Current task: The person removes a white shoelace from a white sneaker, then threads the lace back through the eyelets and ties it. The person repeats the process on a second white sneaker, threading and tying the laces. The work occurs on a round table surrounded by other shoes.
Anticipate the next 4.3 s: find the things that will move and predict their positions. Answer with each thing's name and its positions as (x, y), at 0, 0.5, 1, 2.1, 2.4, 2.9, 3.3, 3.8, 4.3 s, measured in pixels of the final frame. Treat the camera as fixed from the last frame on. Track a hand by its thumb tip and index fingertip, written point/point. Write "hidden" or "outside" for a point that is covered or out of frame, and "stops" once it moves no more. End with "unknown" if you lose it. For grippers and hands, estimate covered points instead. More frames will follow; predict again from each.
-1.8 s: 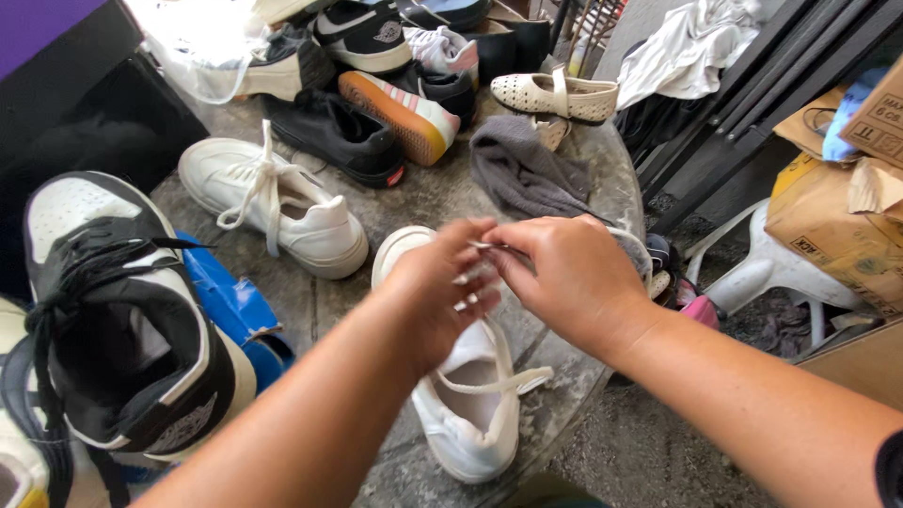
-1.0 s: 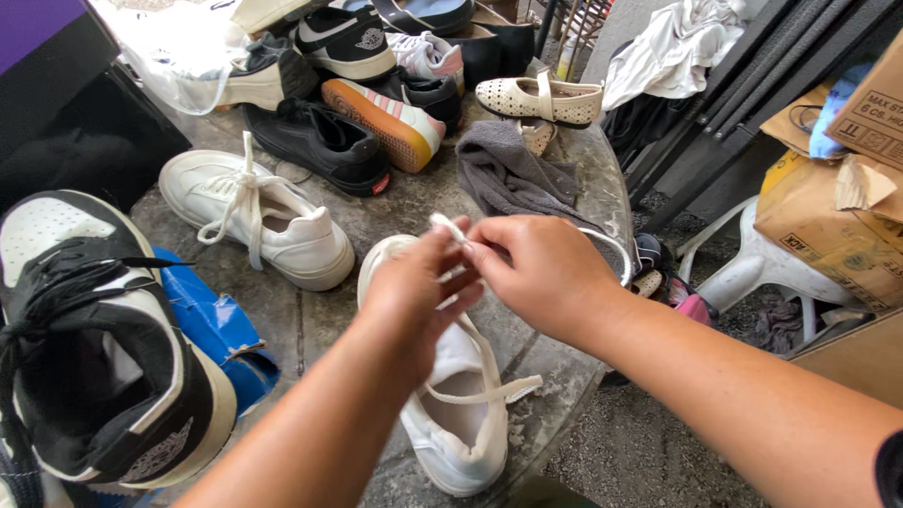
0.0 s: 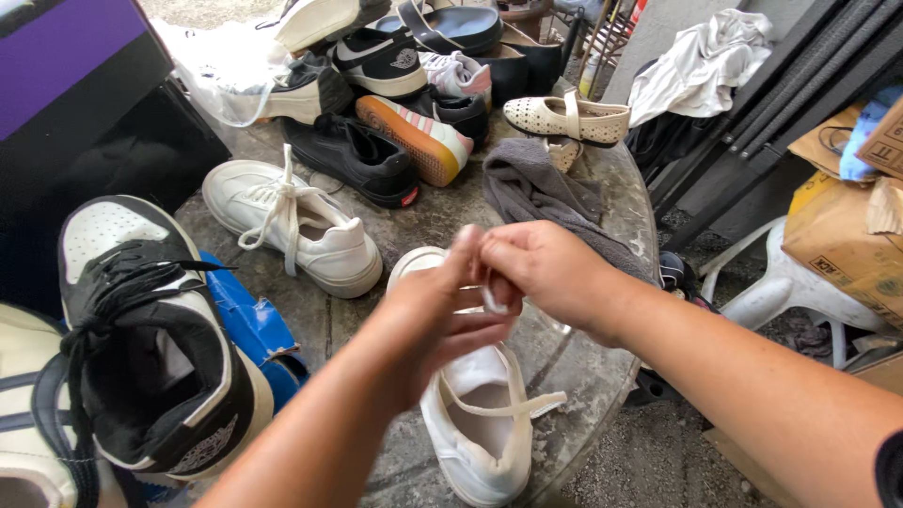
white sneaker: (466, 381) (466, 381) (466, 381) (466, 381) (460, 361) (466, 365) (466, 366) (464, 375) (479, 348)
white shoelace: (490, 294) (445, 253) (461, 259) (433, 247) (455, 239) (453, 259) (451, 260) (440, 289) (469, 373)
left hand: (462, 242)/(494, 286) (334, 223)/(349, 226) (438, 242)/(452, 255) (451, 246)/(412, 229) (467, 316)/(433, 260) (465, 311)/(445, 292) (468, 310)/(459, 296) (458, 302)/(412, 273) (487, 360)/(410, 310)
right hand: (482, 244)/(482, 283) (514, 255)/(510, 288) (487, 262)/(486, 298) (482, 290)/(471, 291) (490, 274)/(486, 269) (475, 298)/(475, 292) (466, 291)/(475, 292) (481, 353)/(482, 292) (513, 278)/(500, 330)

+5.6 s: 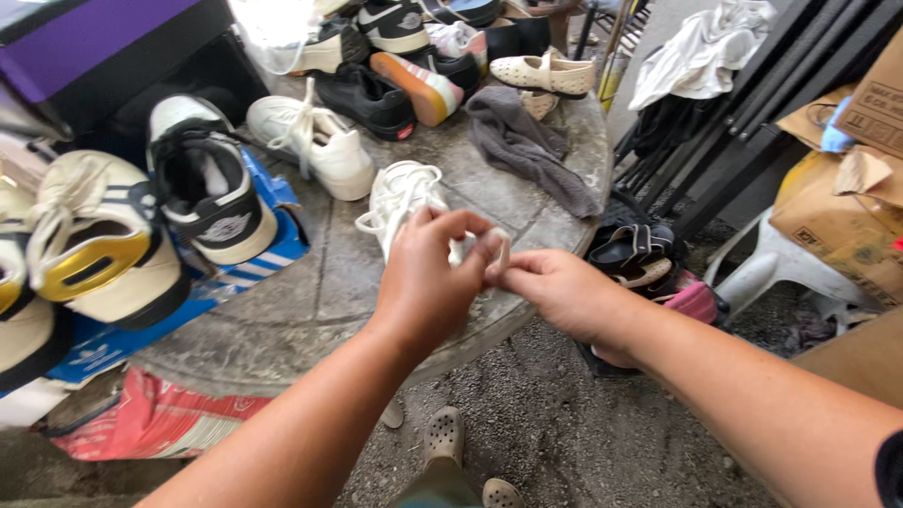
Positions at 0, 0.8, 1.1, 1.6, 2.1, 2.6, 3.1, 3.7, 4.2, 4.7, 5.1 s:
white sneaker: (416, 233) (383, 238) (387, 239) (394, 234) (394, 234) (394, 234) (368, 210) (368, 195) (373, 199) (378, 221) (369, 199)
white shoelace: (487, 254) (492, 256) (529, 279) (506, 320) (513, 346) (467, 277) (419, 222) (431, 230) (420, 221) (407, 220) (393, 210)
left hand: (492, 243)/(481, 237) (436, 326)/(445, 314) (434, 313)/(445, 299) (472, 267)/(469, 279) (504, 260)/(532, 291) (427, 254)/(437, 260) (375, 191)/(376, 199) (407, 199)/(403, 204) (410, 197)/(397, 205) (407, 217)/(396, 215) (384, 182)/(385, 188)
right hand: (492, 272)/(479, 289) (606, 292)/(589, 329) (751, 375)/(731, 402) (666, 417)/(648, 447) (560, 410)/(543, 428) (548, 306)/(536, 308) (407, 207)/(424, 197) (407, 200)/(411, 181) (413, 216)/(418, 204) (396, 234)/(402, 225) (397, 244)/(404, 237)

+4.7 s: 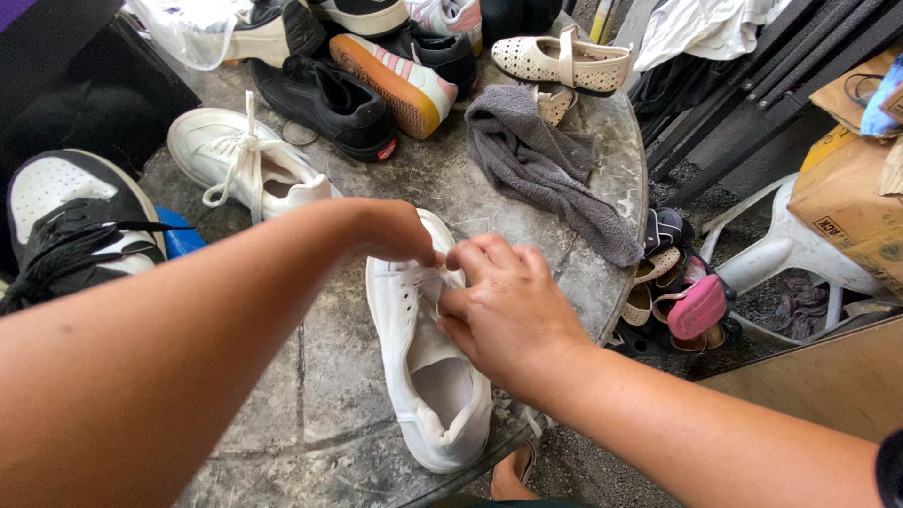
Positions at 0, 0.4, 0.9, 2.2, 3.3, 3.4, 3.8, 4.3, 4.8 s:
white sneaker: (426, 339) (421, 333) (383, 336) (494, 248) (494, 248) (494, 248) (494, 248) (494, 248) (478, 248)
white shoelace: (444, 279) (432, 281) (415, 294) (477, 311) (524, 227) (538, 238) (533, 204) (542, 243) (464, 223)
left hand: (440, 265)/(421, 254) (413, 231)/(411, 232) (432, 297)/(424, 320) (463, 259)/(459, 305) (532, 212)/(567, 243) (505, 205)/(553, 216) (345, 196)/(390, 194) (490, 199)/(461, 180) (450, 239)/(448, 254)
right hand: (441, 325)/(446, 304) (448, 352)/(455, 336) (420, 370)/(418, 369) (473, 225)/(466, 257) (551, 239)/(550, 285) (571, 237)/(574, 282) (740, 202)/(748, 225) (618, 252)/(586, 246) (493, 224)/(493, 206)

